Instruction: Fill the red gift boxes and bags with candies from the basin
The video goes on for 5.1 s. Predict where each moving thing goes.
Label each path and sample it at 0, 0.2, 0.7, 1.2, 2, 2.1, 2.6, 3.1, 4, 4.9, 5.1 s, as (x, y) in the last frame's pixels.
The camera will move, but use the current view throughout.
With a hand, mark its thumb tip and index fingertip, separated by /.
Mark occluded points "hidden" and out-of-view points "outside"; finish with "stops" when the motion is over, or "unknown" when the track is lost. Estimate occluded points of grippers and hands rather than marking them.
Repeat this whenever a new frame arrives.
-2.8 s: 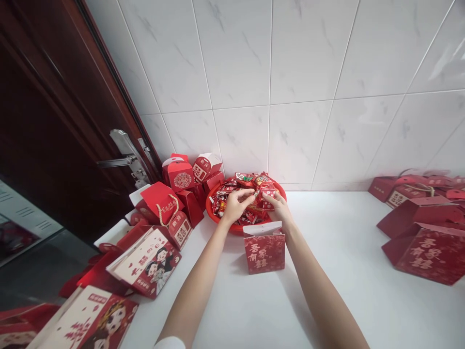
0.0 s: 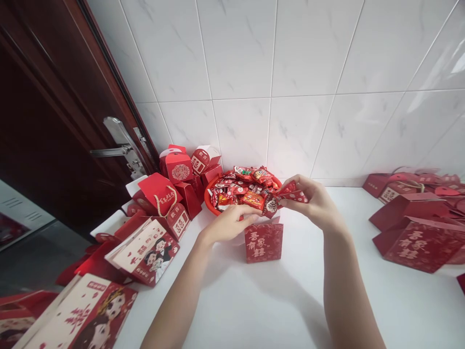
dark red gift box with gold characters: (264, 241) (266, 242) (269, 248) (270, 250) (270, 257) (270, 257) (270, 257) (270, 256) (275, 249) (273, 260) (272, 260)
handful of red wrapped candies: (286, 196) (284, 204) (280, 207) (276, 216) (272, 224) (272, 225) (273, 219) hidden hidden hidden hidden
left hand: (259, 216)/(266, 218) (262, 222)/(268, 216) (267, 242)/(271, 217) (268, 245)/(272, 223) (266, 257)/(271, 229) (266, 256)/(272, 226) (267, 257)/(269, 231) (265, 252)/(274, 226) (266, 239)/(272, 213) (261, 231)/(270, 228) (261, 234)/(267, 228)
right hand: (279, 200)/(282, 193) (276, 206)/(275, 203) (275, 213)/(270, 210) (271, 223)/(265, 223) (268, 229)/(256, 231) (268, 224)/(255, 227) (267, 224)/(267, 227) (278, 207)/(273, 205) (287, 230)/(289, 239) (287, 232)/(283, 236) (286, 234)/(282, 237)

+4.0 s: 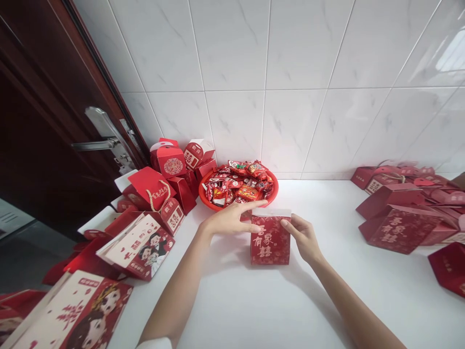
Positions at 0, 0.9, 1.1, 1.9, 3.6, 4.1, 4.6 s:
dark red gift box with gold characters: (270, 238) (268, 249) (267, 249) (274, 238) hidden hidden (384, 243)
left hand: (261, 229)/(267, 205) (257, 222)/(265, 219) (256, 225)/(262, 220) (262, 221)/(254, 231) (239, 228)/(241, 229) (215, 228)/(219, 228) (67, 260)/(72, 254)

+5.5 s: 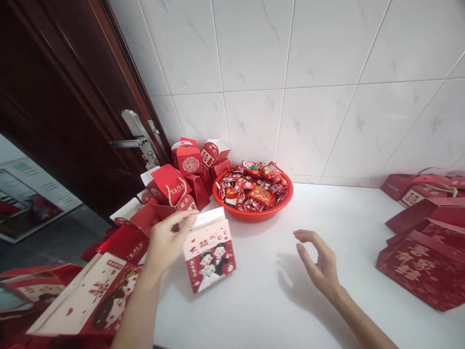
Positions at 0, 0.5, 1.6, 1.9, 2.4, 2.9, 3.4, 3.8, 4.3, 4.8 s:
cream and red gift box with cartoon couple: (209, 252) (257, 238) (258, 244) (258, 239) stops
handful of red and yellow wrapped candies: hidden hidden hidden hidden hidden (253, 184) (260, 179) stops
left hand: (196, 217)/(197, 216) (248, 211)/(251, 211) (255, 221)/(257, 216) (228, 195)/(238, 188) (238, 193)/(238, 190) (254, 176)/(252, 177) (256, 180)/(255, 181) (252, 177)/(253, 180) (255, 180)/(254, 184) (252, 178)/(249, 182)
right hand: (300, 243)/(296, 240) (262, 210)/(265, 213) (265, 219)/(260, 222) (269, 212)/(266, 220) (279, 190)/(277, 194) (257, 178)/(257, 180) (263, 177)/(267, 181) (260, 177)/(262, 181) (266, 175)/(270, 178) (258, 181)/(259, 176)

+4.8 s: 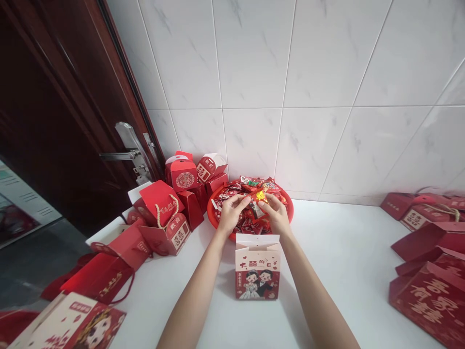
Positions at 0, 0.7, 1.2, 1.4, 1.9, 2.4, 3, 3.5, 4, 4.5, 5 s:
handful of red and yellow wrapped candies: (260, 197) (260, 203) (259, 206) (259, 206) (261, 204) (263, 203) stops
left hand: (252, 198)/(248, 202) (249, 197)/(247, 196) (249, 197)/(248, 200) (249, 197)/(247, 198) (239, 193)/(239, 192) (217, 219)/(229, 207) (240, 212)/(236, 202) (239, 196)/(242, 190) (252, 200)/(254, 196) (252, 200)/(246, 198) (253, 202)/(249, 201)
right hand: (258, 201)/(259, 195) (250, 209)/(255, 203) (248, 212)/(249, 202) (249, 210)/(249, 201) (258, 199)/(255, 198) (261, 197)/(258, 197) (260, 196)/(258, 196) (260, 197)/(260, 195) (258, 199)/(260, 195) stops

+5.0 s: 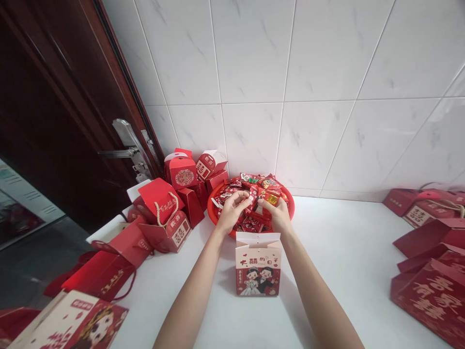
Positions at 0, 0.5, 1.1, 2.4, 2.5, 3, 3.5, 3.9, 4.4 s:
handful of red and yellow wrapped candies: (264, 199) (265, 198) (266, 198) (265, 201) (264, 201) (276, 196) (286, 194) (288, 194) (291, 193)
left hand: (253, 199)/(249, 198) (241, 198)/(242, 196) (240, 209)/(243, 198) (245, 194)/(241, 185) (248, 196)/(244, 182) (235, 196)/(240, 190) (230, 207)/(239, 192) (217, 202)/(224, 195) (261, 223)/(267, 219)
right hand: (258, 199)/(262, 192) (262, 197)/(266, 192) (265, 195)/(267, 194) (262, 197)/(264, 189) (262, 197)/(263, 189) (274, 192)/(276, 189) (285, 188)/(288, 186) (288, 188)/(290, 185) (292, 185)/(295, 183)

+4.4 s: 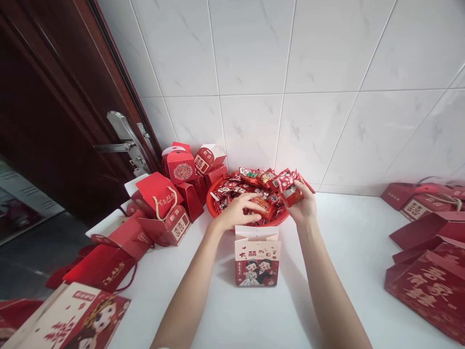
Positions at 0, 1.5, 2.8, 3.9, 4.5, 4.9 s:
cream and red gift box with cartoon couple: (256, 259) (256, 259) (256, 259) (256, 259) (262, 263) (262, 267)
handful of red and yellow wrapped candies: (290, 187) (299, 186) (297, 185) (291, 187) (287, 200) (275, 227)
left hand: (260, 217)/(265, 213) (268, 209)/(277, 205) (245, 188)/(242, 185) (258, 227)/(260, 231) (255, 250)/(259, 229) (254, 255)/(258, 238)
right hand: (291, 179)/(294, 177) (296, 179)/(301, 179) (293, 179)/(300, 181) (288, 181)/(292, 180) (282, 204)/(288, 198) (267, 238)/(262, 234)

